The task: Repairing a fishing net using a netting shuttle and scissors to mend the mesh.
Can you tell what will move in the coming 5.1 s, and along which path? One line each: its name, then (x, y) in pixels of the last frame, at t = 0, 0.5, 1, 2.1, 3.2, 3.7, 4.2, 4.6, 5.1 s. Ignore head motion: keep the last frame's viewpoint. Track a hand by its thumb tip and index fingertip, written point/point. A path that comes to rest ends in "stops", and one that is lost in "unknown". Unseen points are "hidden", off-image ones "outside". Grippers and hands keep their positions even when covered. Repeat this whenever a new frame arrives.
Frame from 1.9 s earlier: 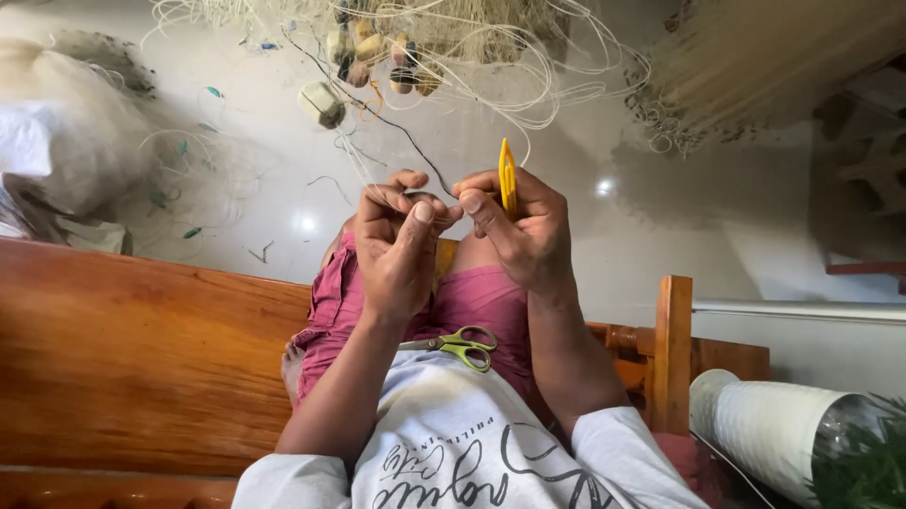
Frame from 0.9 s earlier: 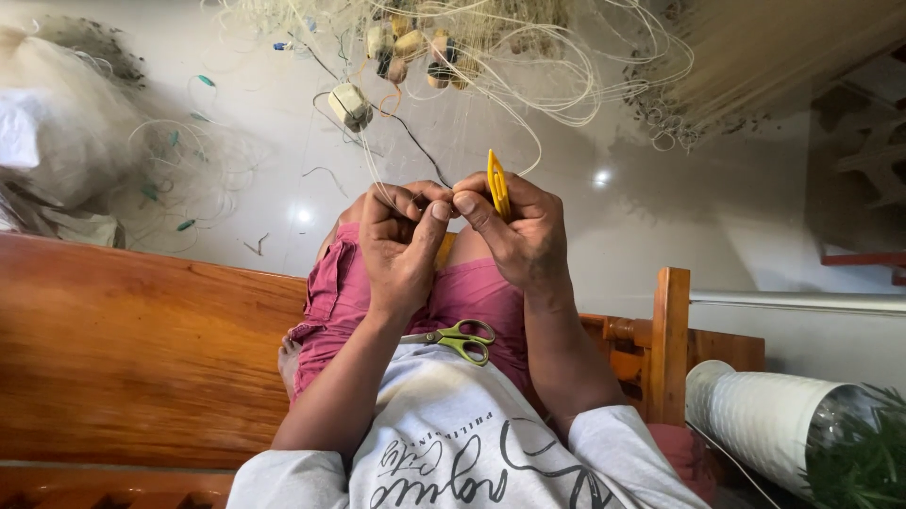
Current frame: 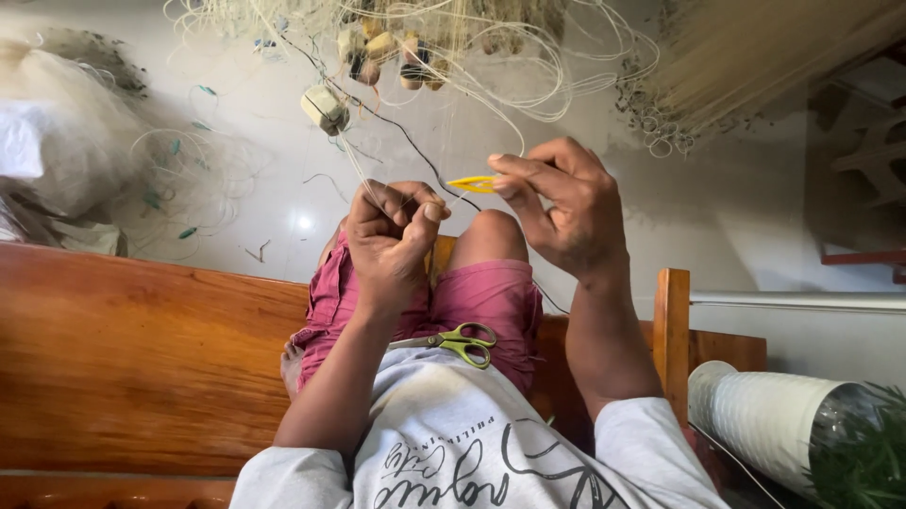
yellow netting shuttle: (481, 184) (423, 224) (472, 241) (646, 312) (509, 285) (502, 222) (465, 211) (619, 326) (633, 369)
fishing net line with pale float: (326, 109) (330, 110) (321, 96) (341, 104) (302, 99) (312, 99) (354, 117) (348, 109) (317, 97)
left hand: (437, 199)/(400, 220) (428, 198)/(417, 218) (436, 198)/(396, 209) (437, 189)/(398, 207) (416, 190)/(385, 204) (366, 240)/(372, 210) (337, 219)/(400, 219) (340, 235)/(422, 211) (433, 199)/(393, 204)
right hand: (501, 182)/(492, 160) (421, 226)/(424, 222) (486, 259)/(470, 254) (686, 346)/(676, 301) (491, 284)/(501, 297) (524, 228)/(500, 196) (471, 224)/(475, 186) (596, 346)/(601, 322) (579, 388)/(539, 370)

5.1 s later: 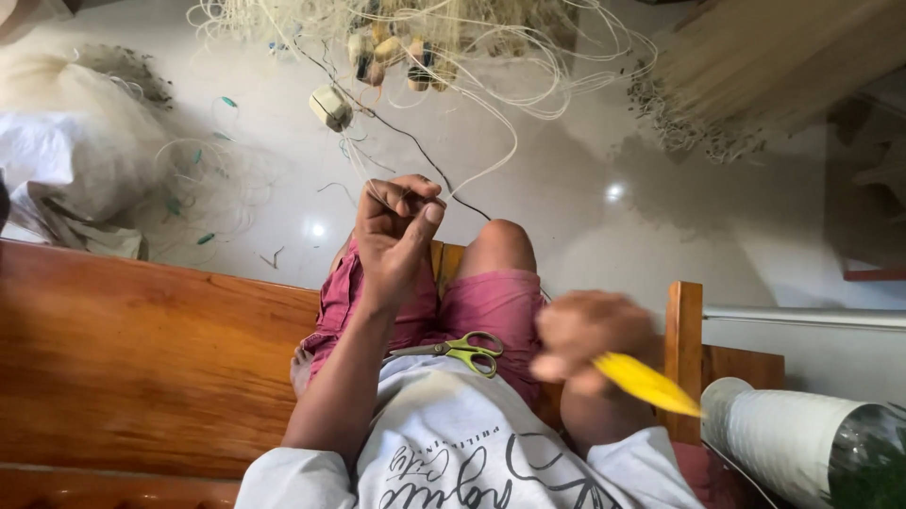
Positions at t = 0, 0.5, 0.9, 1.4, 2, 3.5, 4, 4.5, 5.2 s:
yellow netting shuttle: (634, 378) (652, 382) (471, 201) (434, 221) (495, 271) (488, 158) (758, 314) (506, 358) (458, 201)
fishing net line with pale float: (331, 109) (316, 105) (321, 108) (364, 117) (382, 126) (351, 114) (374, 126) (361, 120) (309, 118)
left hand: (441, 207)/(402, 212) (426, 186)/(386, 205) (334, 213)/(386, 217) (338, 208)/(424, 216) (429, 217)/(422, 221) (443, 211)/(434, 220) (451, 215)/(431, 220) (448, 206)/(389, 211) (368, 212)/(376, 212)
right hand: (580, 395)/(541, 377) (564, 384)/(560, 375) (490, 207)/(480, 188) (444, 238)/(457, 193) (493, 280)/(491, 291) (518, 177)/(525, 138) (785, 342)/(780, 305) (490, 384)/(474, 346) (462, 211)/(475, 189)

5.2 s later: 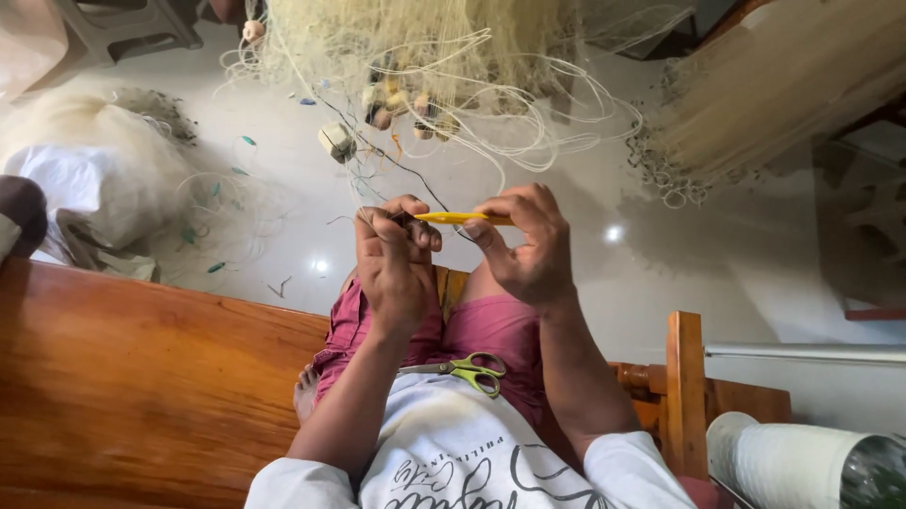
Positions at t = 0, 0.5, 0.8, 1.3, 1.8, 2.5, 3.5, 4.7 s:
yellow netting shuttle: (464, 218) (679, 304) (502, 331) (446, 370) (465, 378) (501, 177) (783, 256) (529, 294)
fishing net line with pale float: (337, 143) (340, 142) (345, 141) (355, 149) (340, 153) (320, 123) (381, 127) (300, 131)
left hand: (384, 225)/(391, 227) (416, 222)/(395, 238) (406, 223)/(391, 240) (408, 231)/(391, 244) (418, 233)/(383, 245) (397, 187)/(367, 216) (455, 191)/(414, 195) (360, 212)/(350, 224)
right hand: (468, 226)/(479, 208) (630, 321)/(617, 287) (486, 337)/(484, 318) (434, 365)/(425, 349) (450, 372)/(430, 361) (541, 185)/(514, 140) (762, 267)/(730, 237) (525, 302)/(503, 278)

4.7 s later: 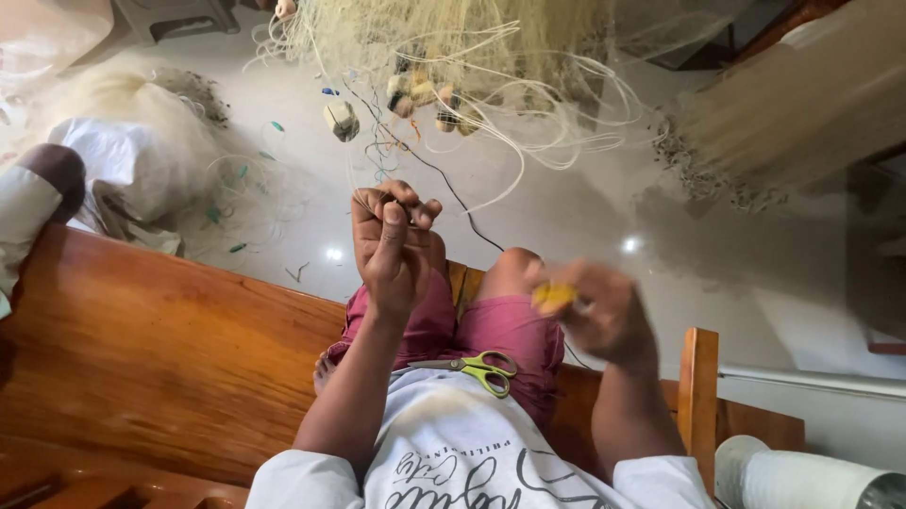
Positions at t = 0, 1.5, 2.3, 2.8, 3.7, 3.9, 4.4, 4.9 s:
yellow netting shuttle: (553, 297) (803, 314) (527, 161) (452, 207) (576, 213) (569, 109) (576, 101) (532, 378)
fishing net line with pale float: (341, 120) (396, 129) (359, 133) (361, 125) (387, 138) (390, 144) (389, 148) (372, 125)
left hand: (391, 204)/(381, 215) (446, 208)/(429, 211) (405, 196)/(412, 218) (422, 203)/(423, 218) (452, 222)/(424, 233) (451, 228)/(425, 240) (462, 235)/(436, 238) (452, 231)/(444, 222)
right hand: (549, 305)/(528, 280) outside (517, 165)/(498, 172) (460, 210)/(442, 196) (517, 234)/(503, 223) (521, 145)/(496, 128) (516, 117)/(497, 97) (505, 370)/(472, 346)

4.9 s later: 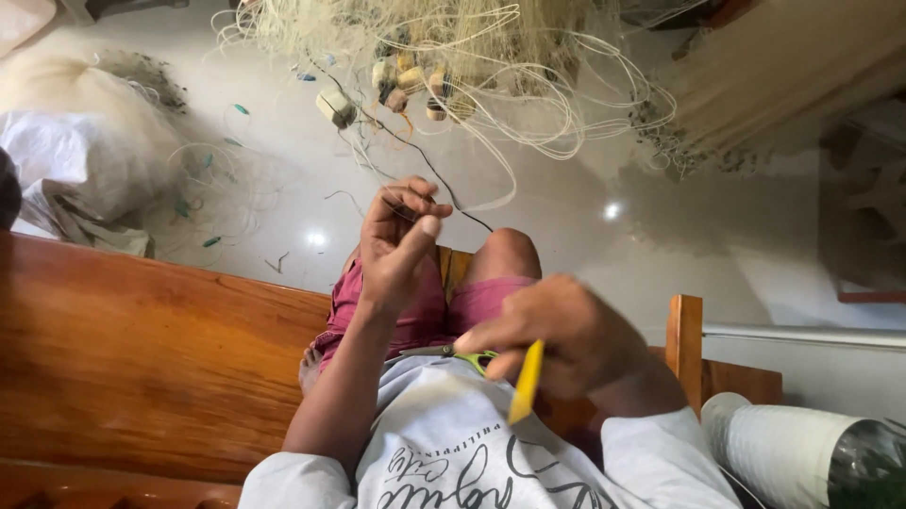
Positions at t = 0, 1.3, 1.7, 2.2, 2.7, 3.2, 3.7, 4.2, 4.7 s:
yellow netting shuttle: (528, 379) (700, 323) (551, 289) (591, 342) (515, 205) (497, 189) (723, 273) (529, 338) (585, 349)
fishing net line with pale float: (335, 107) (371, 104) (371, 100) (360, 104) (339, 103) (356, 91) (385, 82) (396, 106) (386, 130)
left hand: (433, 219)/(423, 210) (456, 179)/(466, 190) (439, 182)/(444, 190) (464, 193)/(441, 198) (416, 184)/(420, 206) (432, 177)/(438, 199) (492, 174)/(489, 183) (499, 192)/(478, 203) (495, 217)/(485, 220)
right hand: (499, 373)/(462, 348) (648, 309)/(614, 283) (537, 295)/(538, 277) (516, 334)/(512, 320) (522, 210)/(520, 179) (491, 206)/(514, 160) (676, 276)/(665, 256) (513, 339)/(502, 329) (574, 333)/(582, 316)

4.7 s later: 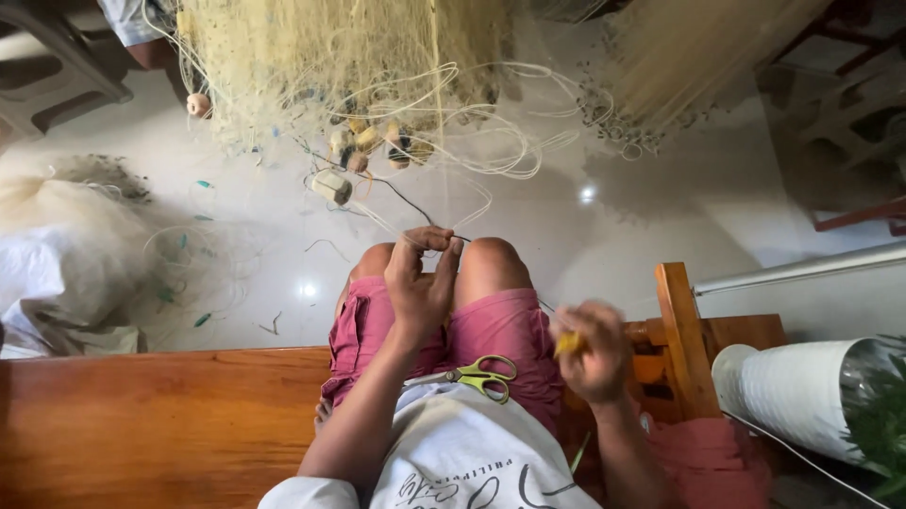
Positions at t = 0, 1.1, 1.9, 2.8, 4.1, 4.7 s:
yellow netting shuttle: (569, 344) (507, 350) (536, 265) (529, 275) (551, 271) (584, 279)
green-handled scissors: (471, 375) (489, 344) (507, 235) (497, 238) (519, 238) (561, 252)
fishing net line with pale float: (331, 187) (363, 166) (325, 175) (300, 174) (351, 178) (320, 172)
left hand: (452, 242)/(444, 247) (469, 227)/(470, 223) (426, 247)/(412, 249) (436, 260)/(424, 259) (462, 254)/(454, 250) (448, 238)/(439, 230)
right hand: (556, 331)/(559, 313) (521, 361)/(502, 325) (522, 252)/(523, 219) (519, 245)/(511, 217) (543, 248)/(537, 215) (538, 273)/(551, 235)

